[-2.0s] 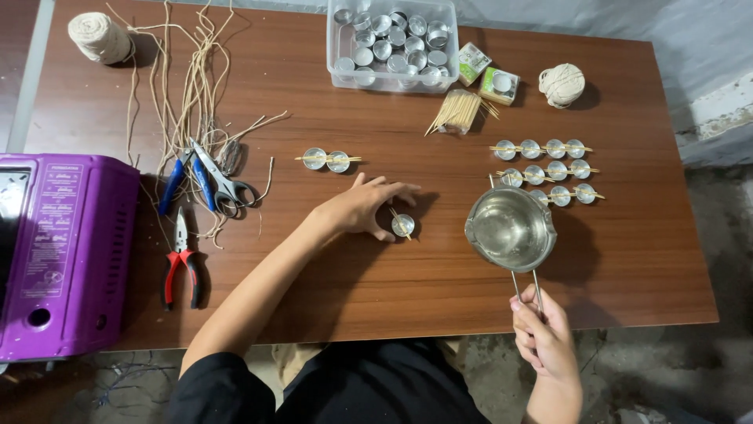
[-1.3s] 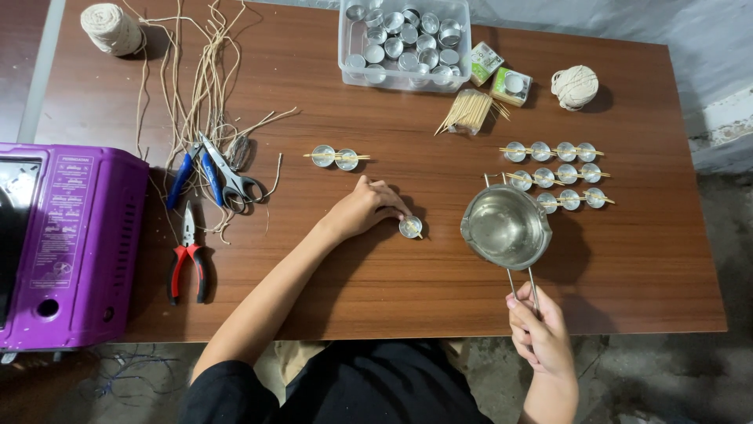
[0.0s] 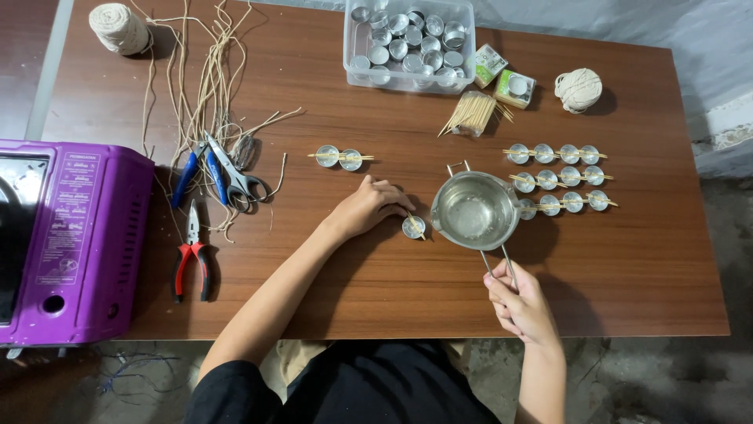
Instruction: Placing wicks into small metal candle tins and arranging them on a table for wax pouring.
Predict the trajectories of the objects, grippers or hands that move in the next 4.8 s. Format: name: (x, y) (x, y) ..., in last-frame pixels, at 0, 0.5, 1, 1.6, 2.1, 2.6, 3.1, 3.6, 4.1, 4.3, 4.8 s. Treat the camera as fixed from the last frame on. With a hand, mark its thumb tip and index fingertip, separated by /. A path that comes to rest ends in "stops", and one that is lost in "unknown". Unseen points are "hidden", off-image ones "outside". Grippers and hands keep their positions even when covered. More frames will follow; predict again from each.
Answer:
small metal candle tin with wick and toothpicks: (413, 227) (413, 227) (413, 227) (413, 227) (413, 227) (413, 227) (413, 227) (413, 227) (413, 227) (412, 226) (397, 208)
left hand: (408, 216)/(410, 210) (406, 207)/(406, 201) (398, 203)/(395, 200) (395, 202)/(395, 203) (397, 203)/(395, 204) (397, 204)/(395, 204) (397, 204)/(395, 202) (388, 207)/(404, 193) (403, 252)/(419, 206) (405, 246)/(415, 211) (396, 227)/(391, 191)
right hand: (488, 279)/(488, 281) (481, 272)/(481, 275) (476, 271)/(479, 273) (474, 269)/(485, 277) (474, 268)/(484, 276) (474, 269)/(484, 276) (473, 269)/(483, 276) (475, 270)/(488, 279) (484, 274)/(485, 276) stops

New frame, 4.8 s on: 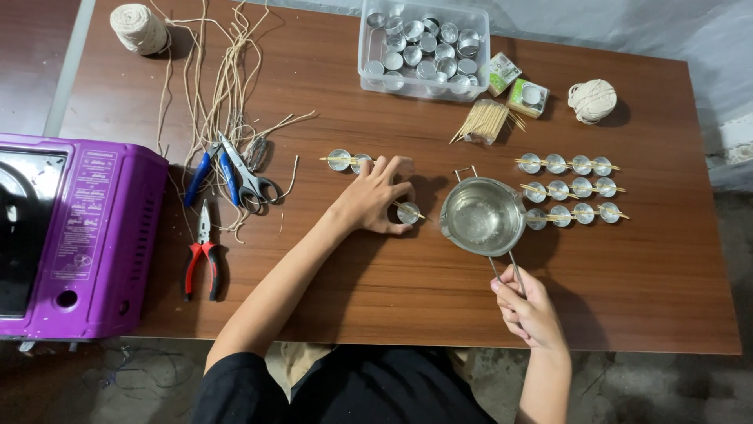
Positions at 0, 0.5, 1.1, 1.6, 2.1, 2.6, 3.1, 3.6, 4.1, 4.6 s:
small metal candle tin with wick and toothpicks: (408, 213) (402, 200) (396, 187) (389, 180) (388, 174) stops
left hand: (406, 232)/(403, 197) (403, 216)/(402, 180) (396, 200)/(394, 172) (386, 196)/(384, 167) (385, 192)/(384, 161) (387, 189)/(384, 158) (384, 187)/(380, 159) (372, 193)/(372, 148) (363, 165)/(361, 152) (362, 164)/(360, 158)

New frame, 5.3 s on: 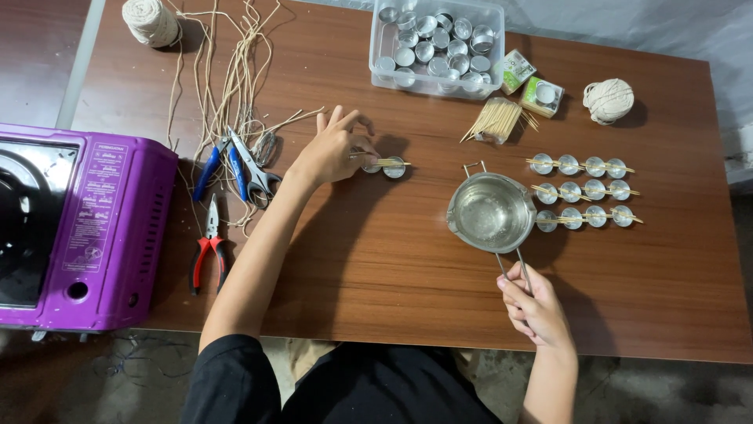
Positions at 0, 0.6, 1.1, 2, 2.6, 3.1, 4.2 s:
steel wax pouring pot: (491, 213) (490, 213) (491, 213) (490, 212) (490, 212) (491, 212) (633, 288)
left hand: (375, 163)/(372, 157) (372, 161)/(369, 156) (373, 161)/(370, 155) (396, 184)/(397, 158) (401, 182)/(404, 158) (401, 183)/(404, 158) (544, 230)/(520, 194)
right hand: (500, 281)/(501, 282) (500, 281)/(499, 282) (501, 281)/(500, 284) (500, 281)/(501, 282) (500, 280)/(500, 282) (500, 281)/(501, 283) (611, 367)/(618, 372)

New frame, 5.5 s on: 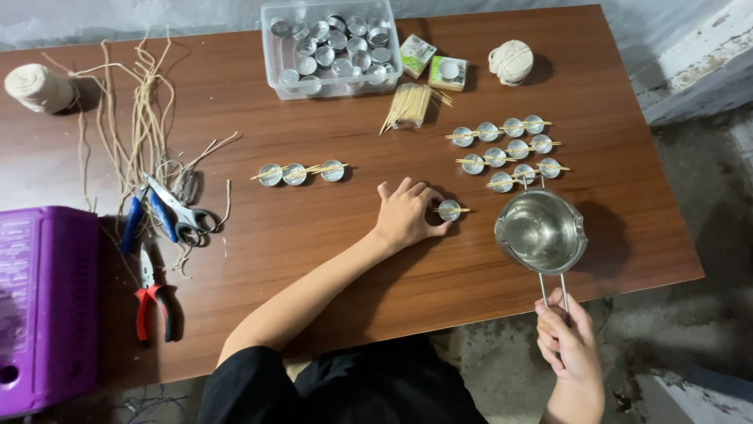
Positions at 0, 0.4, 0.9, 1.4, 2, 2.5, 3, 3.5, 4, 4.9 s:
steel wax pouring pot: (540, 231) (484, 219) (416, 207) (406, 207) (402, 204) stops
small metal candle tin with wick and toothpicks: (448, 210) (392, 235) (361, 245) (360, 245) (358, 243) (358, 240) stops
left hand: (449, 225)/(435, 203) (395, 247)/(380, 227) (362, 261)/(350, 237) (361, 261)/(350, 237) (360, 261)/(348, 235) (359, 257)/(348, 233) (358, 256)/(349, 230) stops
right hand: (540, 306)/(549, 312) (496, 292)/(506, 298) (441, 272)/(445, 275) (435, 273)/(441, 273) (434, 267)/(439, 266) stops

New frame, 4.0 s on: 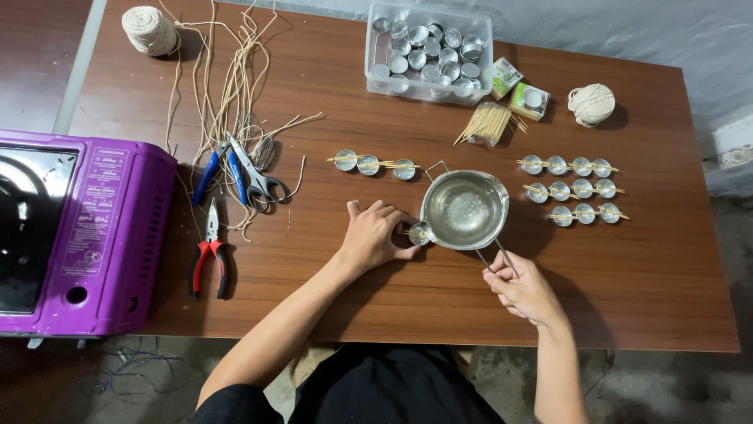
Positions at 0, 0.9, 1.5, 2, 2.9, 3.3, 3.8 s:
steel wax pouring pot: (465, 210) (464, 211) (465, 212) (465, 212) (478, 207) (497, 216) (504, 220)
small metal candle tin with wick and toothpicks: (419, 234) (418, 233) (418, 233) (418, 233) (419, 231) (424, 223) (430, 210)
left hand: (418, 250)/(411, 225) (418, 249)/(410, 225) (418, 248)/(410, 224) (418, 248)/(410, 224) (417, 248)/(410, 224) (421, 242)/(415, 215) (426, 227)/(417, 194)
right hand: (485, 280)/(490, 276) (487, 280)/(491, 276) (487, 282)/(491, 278) (486, 281)/(491, 279) (494, 274)/(500, 273) (506, 282)/(511, 284) (511, 286)/(517, 287)

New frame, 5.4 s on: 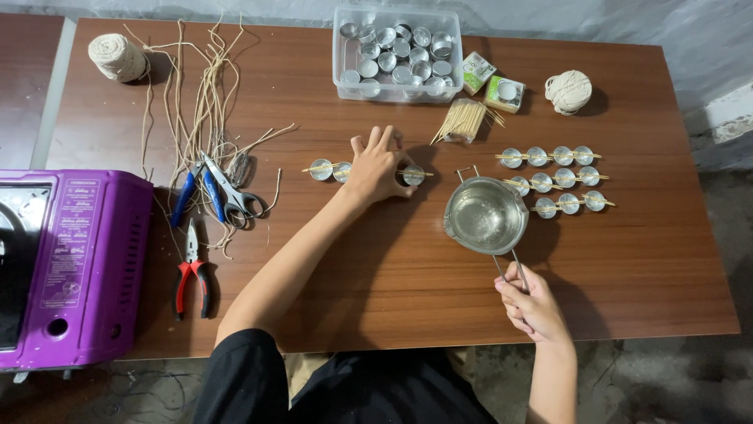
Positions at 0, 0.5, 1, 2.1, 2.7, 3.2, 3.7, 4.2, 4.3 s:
steel wax pouring pot: (486, 217) (485, 216) (507, 231) (616, 278) (605, 272) (552, 235) (478, 218) stops
small metal candle tin with wick and toothpicks: (519, 186) (519, 186) (519, 186) (521, 185) (511, 192) (452, 231) (417, 244) stops
left hand: (412, 192)/(406, 169) (412, 191)/(407, 164) (415, 189)/(409, 166) (522, 206)/(508, 158) (509, 206)/(498, 163) (450, 247)/(444, 214) (416, 248)/(412, 230) (415, 239)/(412, 239) (415, 240)/(411, 238)
right hand: (498, 283)/(503, 284) (497, 283)/(502, 283) (513, 301)/(526, 307) (600, 349)/(613, 354) (593, 345)/(601, 346) (552, 310)/(565, 315) (494, 286)/(498, 287) stops

